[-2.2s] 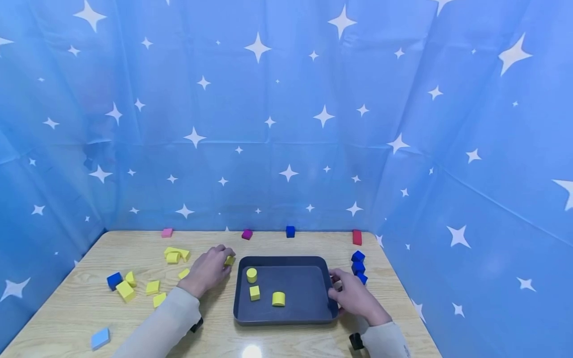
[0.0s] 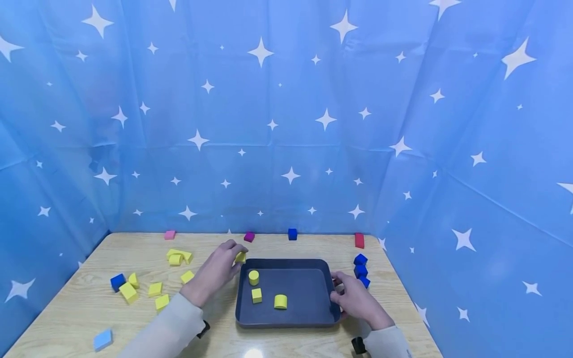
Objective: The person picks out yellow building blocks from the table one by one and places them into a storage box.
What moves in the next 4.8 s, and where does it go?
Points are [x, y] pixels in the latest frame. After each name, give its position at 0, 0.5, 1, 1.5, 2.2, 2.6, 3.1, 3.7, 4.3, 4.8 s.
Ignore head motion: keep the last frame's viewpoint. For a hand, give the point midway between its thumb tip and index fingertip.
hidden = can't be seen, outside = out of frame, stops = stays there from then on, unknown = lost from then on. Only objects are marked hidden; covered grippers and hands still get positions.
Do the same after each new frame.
yellow cube block: [241, 258] [251, 265] [261, 281] [264, 297] [268, 304] [267, 309] stops
left hand: [250, 260] [260, 267] [272, 283] [275, 301] [277, 309] [277, 308] [275, 297] [243, 271] [215, 267] [206, 273]

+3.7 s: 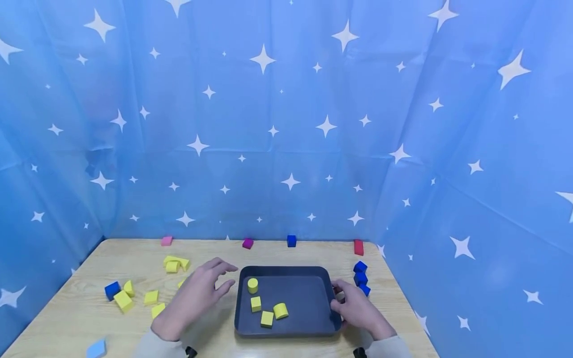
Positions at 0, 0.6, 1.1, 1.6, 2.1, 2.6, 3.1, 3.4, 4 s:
yellow cube block: [181, 284] [181, 284] [181, 284] [186, 281] [186, 280] [188, 279] [191, 276] [199, 276] [215, 277]
left hand: [243, 278] [213, 274] [203, 280] [199, 283] [199, 282] [200, 280] [205, 278] [213, 277] [228, 280]

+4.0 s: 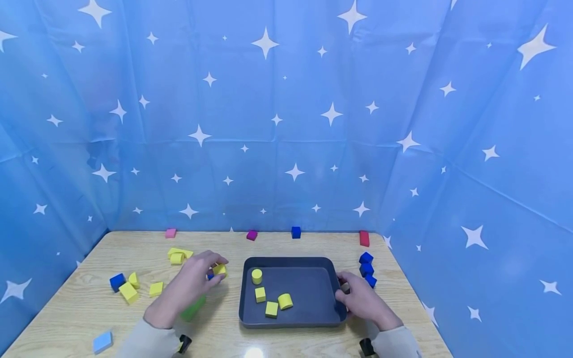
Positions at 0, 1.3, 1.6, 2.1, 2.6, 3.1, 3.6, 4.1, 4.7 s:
yellow cube block: [219, 270] [248, 292] [252, 298] [255, 304] [256, 314] stops
left hand: [233, 272] [262, 294] [266, 303] [269, 309] [269, 306] [265, 297] [256, 286] [243, 272] [207, 252]

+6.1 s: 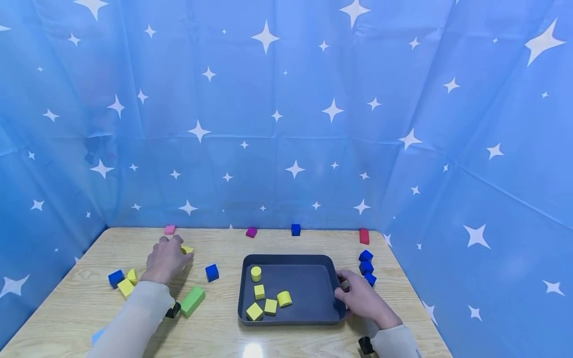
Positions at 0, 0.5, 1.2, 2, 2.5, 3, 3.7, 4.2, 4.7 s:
yellow arch block: [185, 250] [185, 245] [190, 241] [218, 243] [239, 251] [254, 257] [275, 265] [292, 275] [306, 283]
left hand: [192, 250] [192, 246] [198, 242] [226, 245] [246, 251] [261, 256] [282, 265] [299, 275] [314, 285]

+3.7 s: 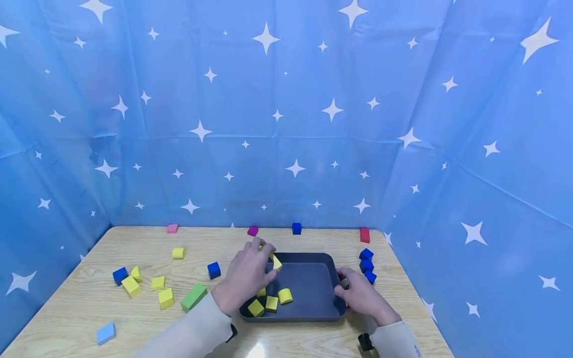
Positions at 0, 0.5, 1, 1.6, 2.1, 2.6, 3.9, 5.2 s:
yellow arch block: [275, 262] [292, 272] [306, 281] [316, 291] [313, 296] stops
left hand: [282, 263] [300, 273] [314, 282] [325, 293] [324, 290] [318, 279] [250, 251] [200, 246]

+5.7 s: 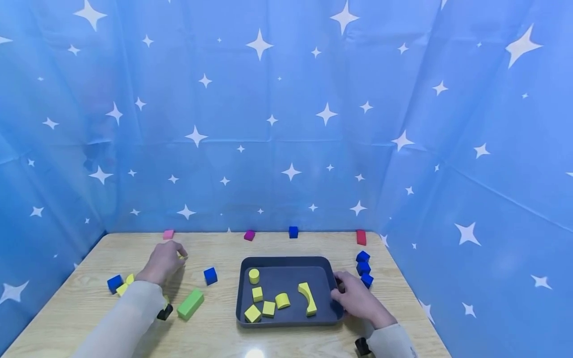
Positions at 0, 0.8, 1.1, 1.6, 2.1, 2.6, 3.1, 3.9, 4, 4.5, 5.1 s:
small rounded yellow block: [179, 255] [183, 252] [190, 250] [205, 248] [225, 249] [248, 255] [266, 264] [276, 281] [276, 281] [272, 286] [272, 288]
left hand: [191, 260] [195, 255] [203, 252] [219, 249] [240, 250] [262, 256] [280, 267] [288, 284] [288, 285] [286, 283] [274, 276]

